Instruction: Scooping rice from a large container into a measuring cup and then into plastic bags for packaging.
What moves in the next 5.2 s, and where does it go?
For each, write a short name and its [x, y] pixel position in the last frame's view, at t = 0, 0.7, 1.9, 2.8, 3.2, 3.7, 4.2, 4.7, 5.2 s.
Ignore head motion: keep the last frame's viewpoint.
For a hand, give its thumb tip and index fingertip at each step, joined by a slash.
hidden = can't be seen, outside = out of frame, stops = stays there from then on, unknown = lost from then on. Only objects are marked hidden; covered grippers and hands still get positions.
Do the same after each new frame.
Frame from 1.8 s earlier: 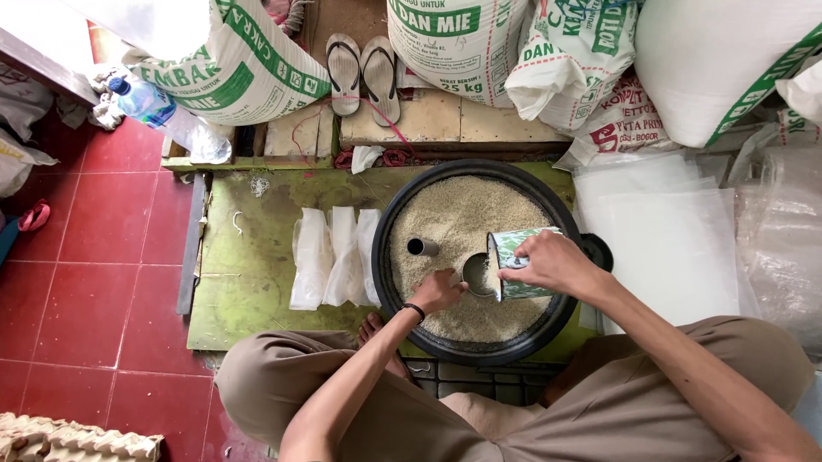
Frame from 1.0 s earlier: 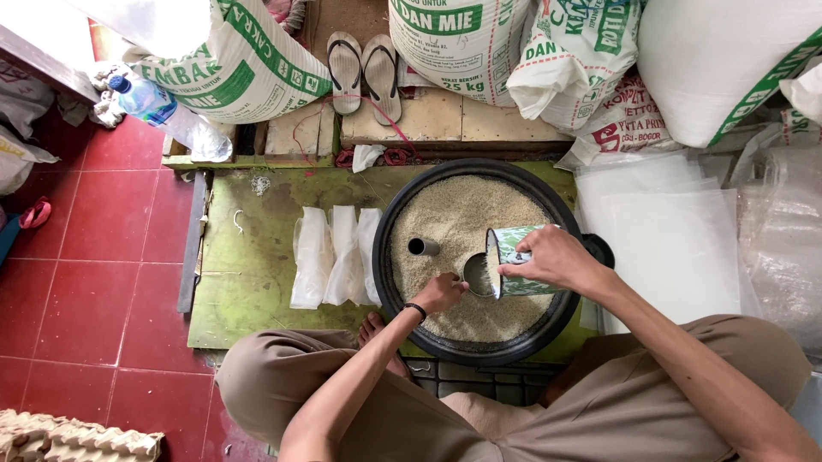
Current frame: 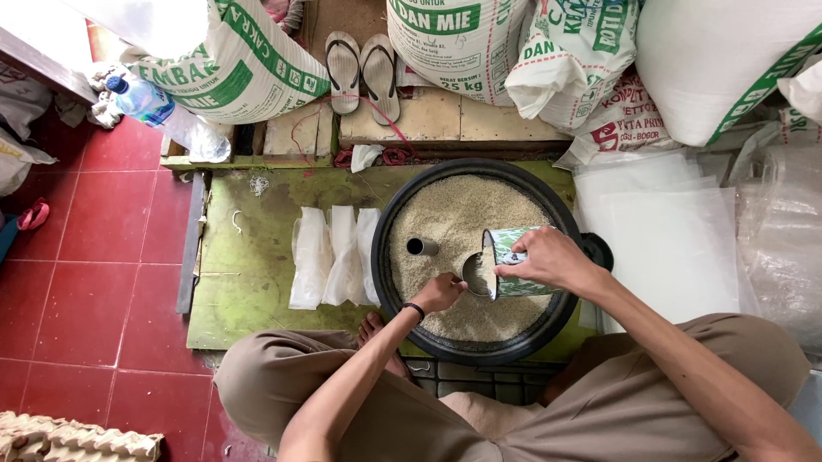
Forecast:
green and white marbled enamel mug: [521, 262] [526, 262] [534, 262] stops
right hand: [504, 268]/[533, 272] [503, 266]/[531, 273] [511, 264]/[544, 270] [511, 260]/[543, 267] [508, 263]/[539, 270] [511, 261]/[549, 268] [513, 260]/[541, 265] stops

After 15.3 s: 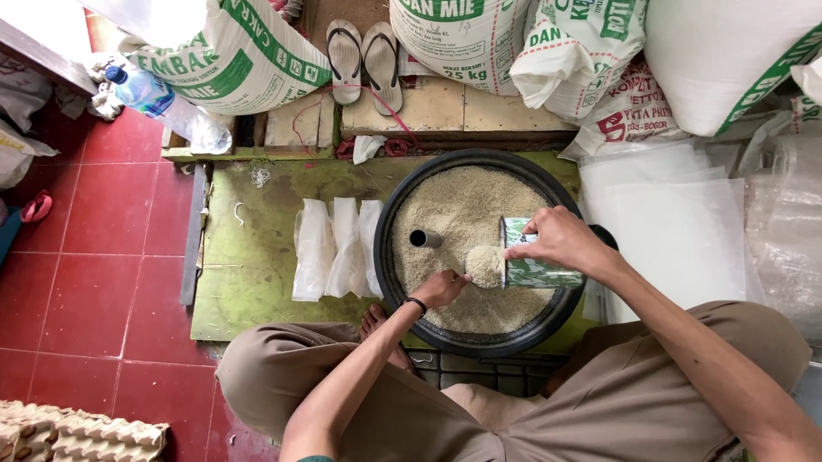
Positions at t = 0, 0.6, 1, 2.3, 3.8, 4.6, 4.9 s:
green and white marbled enamel mug: [541, 253] [544, 255] [547, 250] [540, 229] [504, 230] [525, 216] [545, 195]
left hand: [471, 275]/[460, 285] [471, 277]/[460, 286] [470, 275]/[459, 284] [470, 275]/[459, 286] [471, 275]/[455, 272] [455, 262]/[459, 250] [448, 252]/[447, 252]
right hand: [510, 253]/[544, 261] [515, 256]/[546, 266] [516, 252]/[542, 262] [512, 259]/[535, 252] [505, 271]/[517, 268] [523, 258]/[537, 264] [534, 244]/[550, 253]

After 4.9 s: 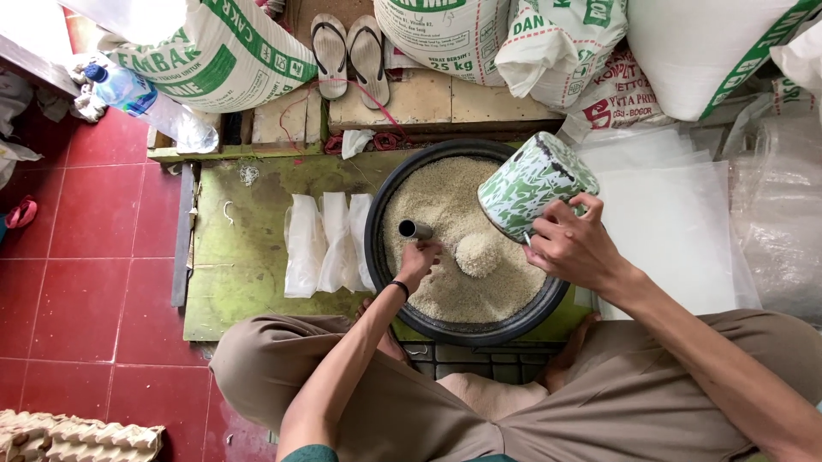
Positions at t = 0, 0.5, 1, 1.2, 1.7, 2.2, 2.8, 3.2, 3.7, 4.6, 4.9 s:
green and white marbled enamel mug: [536, 187] [536, 188] [543, 203] [539, 221] [585, 211] [633, 264] [606, 296] [589, 306] stops
gray plastic pipe: [415, 230] [414, 231] [419, 234] [422, 232] [444, 214] [434, 209] [436, 213] [450, 219] [456, 208] [488, 221] [490, 234]
left hand: [441, 248]/[441, 248] [433, 232]/[420, 230] [432, 228]/[429, 231] [439, 226]/[431, 229] [449, 223]/[444, 217] [452, 226]/[440, 218] [455, 223]/[442, 214] [450, 211]/[443, 195] [451, 202]/[442, 188] [449, 244]/[447, 224] [460, 257]/[448, 242]
right hand: [526, 237]/[542, 245] [527, 233]/[542, 242] [521, 223]/[544, 226] [536, 202]/[574, 223] [612, 201]/[623, 192] [700, 282]/[693, 282] [711, 343]/[702, 336] [717, 341]/[708, 333] [693, 268]/[682, 259] [522, 234]/[529, 205] [528, 233]/[533, 213]

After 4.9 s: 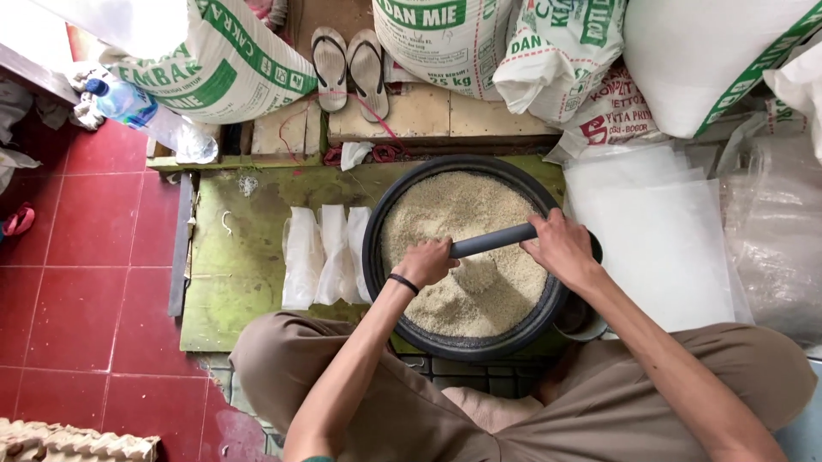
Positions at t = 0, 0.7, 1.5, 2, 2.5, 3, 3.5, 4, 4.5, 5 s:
gray plastic pipe: [488, 241] [478, 242] [469, 249] [470, 249] [470, 251] [470, 252] [474, 255] [474, 257] stops
left hand: [458, 263]/[447, 249] [438, 260]/[433, 242] [447, 265]/[437, 251] [449, 267]/[439, 240] [456, 283]/[441, 238] [460, 285]/[441, 238] [460, 285]/[450, 241] stops
right hand: [525, 241]/[531, 221] [513, 247]/[516, 232] [514, 251]/[498, 234] [509, 265]/[495, 233] [507, 276]/[493, 229] [499, 289]/[492, 231] [494, 287]/[501, 245] [499, 287]/[503, 245] [499, 285]/[503, 248] [503, 282]/[503, 252]

